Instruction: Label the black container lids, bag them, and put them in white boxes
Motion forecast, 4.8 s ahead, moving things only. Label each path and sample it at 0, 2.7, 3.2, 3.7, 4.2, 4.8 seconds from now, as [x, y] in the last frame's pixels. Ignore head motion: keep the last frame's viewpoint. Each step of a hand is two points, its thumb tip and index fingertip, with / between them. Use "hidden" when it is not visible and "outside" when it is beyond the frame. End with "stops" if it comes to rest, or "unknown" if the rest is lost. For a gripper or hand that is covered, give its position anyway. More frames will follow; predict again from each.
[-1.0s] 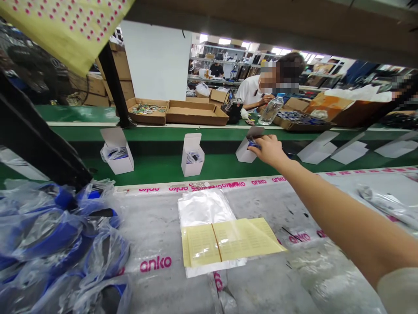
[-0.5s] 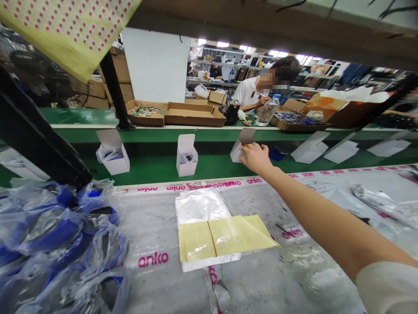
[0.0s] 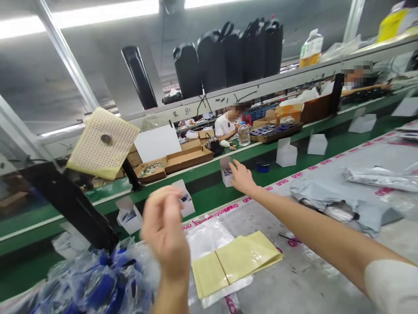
round blue container with black lid: [263, 167] [253, 167] [229, 200] [226, 234] [222, 233] [217, 246]
yellow label sheets: [234, 262] [234, 262] [234, 262] [234, 262] [234, 262] [245, 262]
right hand: [234, 178]/[228, 165] [247, 171]/[255, 163] [225, 207]/[227, 194] [230, 249]/[216, 225] [221, 250]/[220, 227] [252, 246]/[247, 234]

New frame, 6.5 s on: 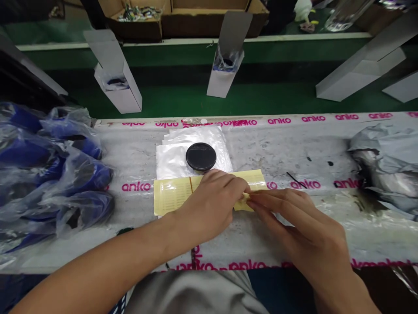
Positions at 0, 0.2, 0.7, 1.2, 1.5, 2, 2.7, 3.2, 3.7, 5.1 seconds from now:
round blue container with black lid: [201, 158] [201, 158] [201, 158] [201, 158] [201, 158] [201, 163] [200, 167] [199, 169] [198, 169] [196, 166]
small clear label sticker: hidden hidden hidden [259, 187] [274, 177] [210, 157] [202, 174] [199, 177] [201, 179] hidden
left hand: [233, 193]/[247, 196] [234, 195]/[248, 196] [240, 200]/[249, 197] [240, 197]/[254, 190] [227, 192]/[229, 193] [202, 175]/[200, 147] [198, 179]/[196, 146] [203, 180]/[192, 146] [206, 181]/[191, 148] [202, 177]/[193, 151]
right hand: [257, 206]/[247, 199] [258, 206]/[250, 203] [257, 203]/[253, 206] [269, 194]/[267, 189] [297, 177]/[282, 169] [231, 159]/[214, 162] [225, 175]/[208, 175] [221, 179]/[205, 178] [223, 180]/[206, 179] [221, 178]/[200, 176]

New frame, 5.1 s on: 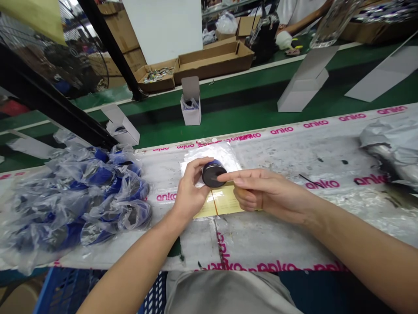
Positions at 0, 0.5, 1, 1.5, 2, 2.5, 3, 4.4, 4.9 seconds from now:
left hand: [219, 182]/[210, 162] [219, 182]/[210, 163] [218, 182]/[209, 164] [218, 183]/[210, 164] [218, 183]/[209, 165] [218, 183]/[209, 166] [217, 183]/[209, 166] [212, 171]/[215, 157] [209, 169]/[214, 156]
right hand: [231, 177]/[217, 181] [230, 177]/[216, 179] [233, 177]/[217, 179] [233, 176]/[217, 178] [232, 175]/[217, 177] [233, 176]/[216, 177] [232, 177]/[216, 176] [231, 167]/[232, 160] [225, 169]/[215, 160]

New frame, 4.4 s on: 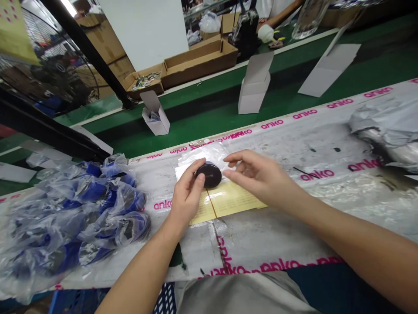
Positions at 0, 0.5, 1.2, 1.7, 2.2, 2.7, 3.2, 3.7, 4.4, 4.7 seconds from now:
round blue container with black lid: [209, 175] [209, 174] [211, 179] [213, 166] [212, 168] [211, 168] [211, 167] [213, 164] [250, 144] [250, 144]
left hand: [205, 175]/[206, 161] [201, 174]/[205, 159] [203, 185]/[210, 173] [207, 181]/[202, 159] [207, 181]/[202, 160] [207, 179]/[202, 159] [207, 179]/[203, 159] [204, 177]/[201, 160] [197, 161]/[199, 161] [201, 166]/[203, 165]
right hand: [222, 170]/[223, 161] [217, 171]/[207, 162] [219, 190]/[208, 163] [219, 177]/[215, 149] [219, 177]/[211, 155] [218, 179]/[209, 155] [218, 179]/[209, 155] [220, 171]/[215, 150] [261, 130]/[252, 129] [256, 144]/[242, 146]

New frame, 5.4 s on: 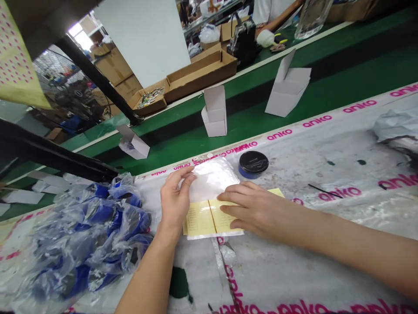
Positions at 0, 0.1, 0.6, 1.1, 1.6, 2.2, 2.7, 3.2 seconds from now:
round blue container with black lid: [253, 165] [253, 165] [253, 165] [253, 165] [253, 165] [253, 165] [253, 165] [244, 164]
clear plastic bag: [210, 181] [208, 182] [221, 236] [265, 217] [289, 216] [263, 168] [255, 162] [245, 163]
left hand: [193, 175]/[195, 168] [185, 171]/[188, 168] [212, 180]/[214, 182] [227, 182]/[227, 190] [275, 202]/[257, 199] [234, 155]/[236, 160] [251, 177]/[250, 156] [249, 155]/[237, 157]
right hand: [229, 219]/[224, 214] [230, 222]/[224, 218] [232, 194]/[227, 191] [245, 186]/[255, 194] [278, 195]/[286, 199] [264, 155]/[265, 158] [254, 172]/[248, 153] [252, 154]/[246, 152]

